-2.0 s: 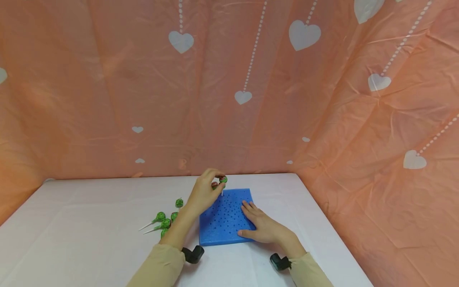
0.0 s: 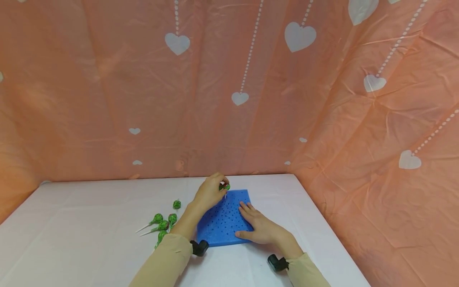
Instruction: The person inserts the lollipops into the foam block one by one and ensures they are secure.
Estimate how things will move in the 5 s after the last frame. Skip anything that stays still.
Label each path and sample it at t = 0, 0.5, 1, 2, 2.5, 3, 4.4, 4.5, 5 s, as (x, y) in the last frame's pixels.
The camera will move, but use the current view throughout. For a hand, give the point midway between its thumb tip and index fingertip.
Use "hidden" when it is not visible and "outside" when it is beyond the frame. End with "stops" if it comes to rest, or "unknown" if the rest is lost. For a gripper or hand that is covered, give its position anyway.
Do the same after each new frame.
green-wrapped lollipop: (176, 205) (176, 205) (176, 205) (176, 205) (177, 206) (179, 209) (179, 194) (179, 192) (183, 183)
left hand: (225, 188) (225, 189) (221, 185) (174, 188) (176, 199) (178, 205) (179, 193) (179, 191) (182, 183)

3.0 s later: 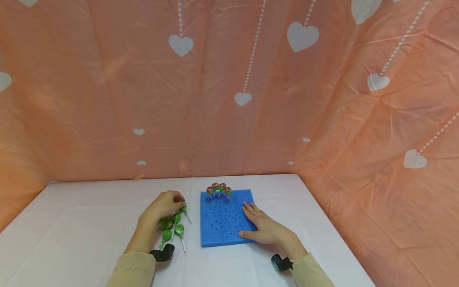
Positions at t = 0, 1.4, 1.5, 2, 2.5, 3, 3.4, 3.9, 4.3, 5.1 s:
green-wrapped lollipop: (183, 209) (183, 193) (183, 192) (187, 183) (194, 179) (210, 182) (220, 185) (228, 185) (233, 184) (238, 184)
left hand: (182, 204) (183, 193) (183, 191) (185, 183) (193, 179) (208, 182) (218, 185) (227, 184) (232, 184) (237, 185)

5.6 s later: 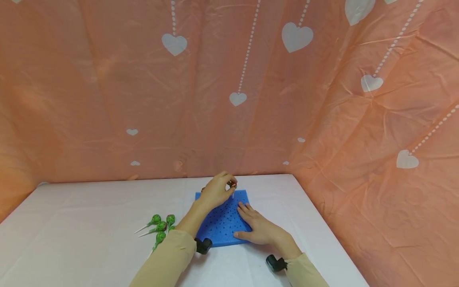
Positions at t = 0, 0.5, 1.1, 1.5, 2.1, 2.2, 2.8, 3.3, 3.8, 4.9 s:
left hand: (233, 187) (233, 188) (234, 191) (234, 190) (225, 185) (222, 185) (188, 188) (168, 199) (156, 213) (157, 219)

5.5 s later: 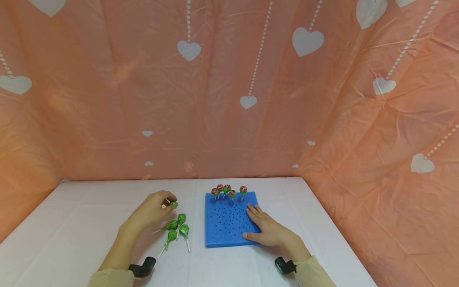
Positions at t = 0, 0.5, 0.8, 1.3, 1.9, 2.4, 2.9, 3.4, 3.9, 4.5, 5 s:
green-wrapped lollipop: (174, 205) (185, 196) (191, 194) (204, 197) (214, 201) (216, 205) stops
left hand: (173, 205) (183, 195) (189, 194) (202, 198) (211, 200) (214, 204) (217, 206) (216, 206) (215, 203) (201, 195) (185, 203)

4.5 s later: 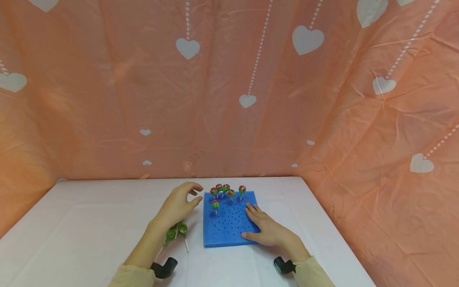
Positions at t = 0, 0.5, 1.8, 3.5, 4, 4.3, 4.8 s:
green-wrapped lollipop: (180, 218) (180, 218) (181, 218) (200, 196) (211, 197) (215, 196) (223, 196)
left hand: (200, 194) (184, 203) (182, 217) (199, 197) (209, 197) (214, 197) (222, 196)

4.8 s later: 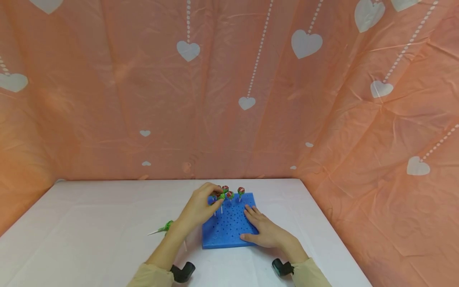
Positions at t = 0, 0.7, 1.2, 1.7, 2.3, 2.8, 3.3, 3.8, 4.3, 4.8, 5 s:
left hand: (221, 197) (221, 200) (222, 202) (222, 204) (221, 205) (221, 204) (212, 198) (192, 202) (173, 214) (170, 222) (170, 224)

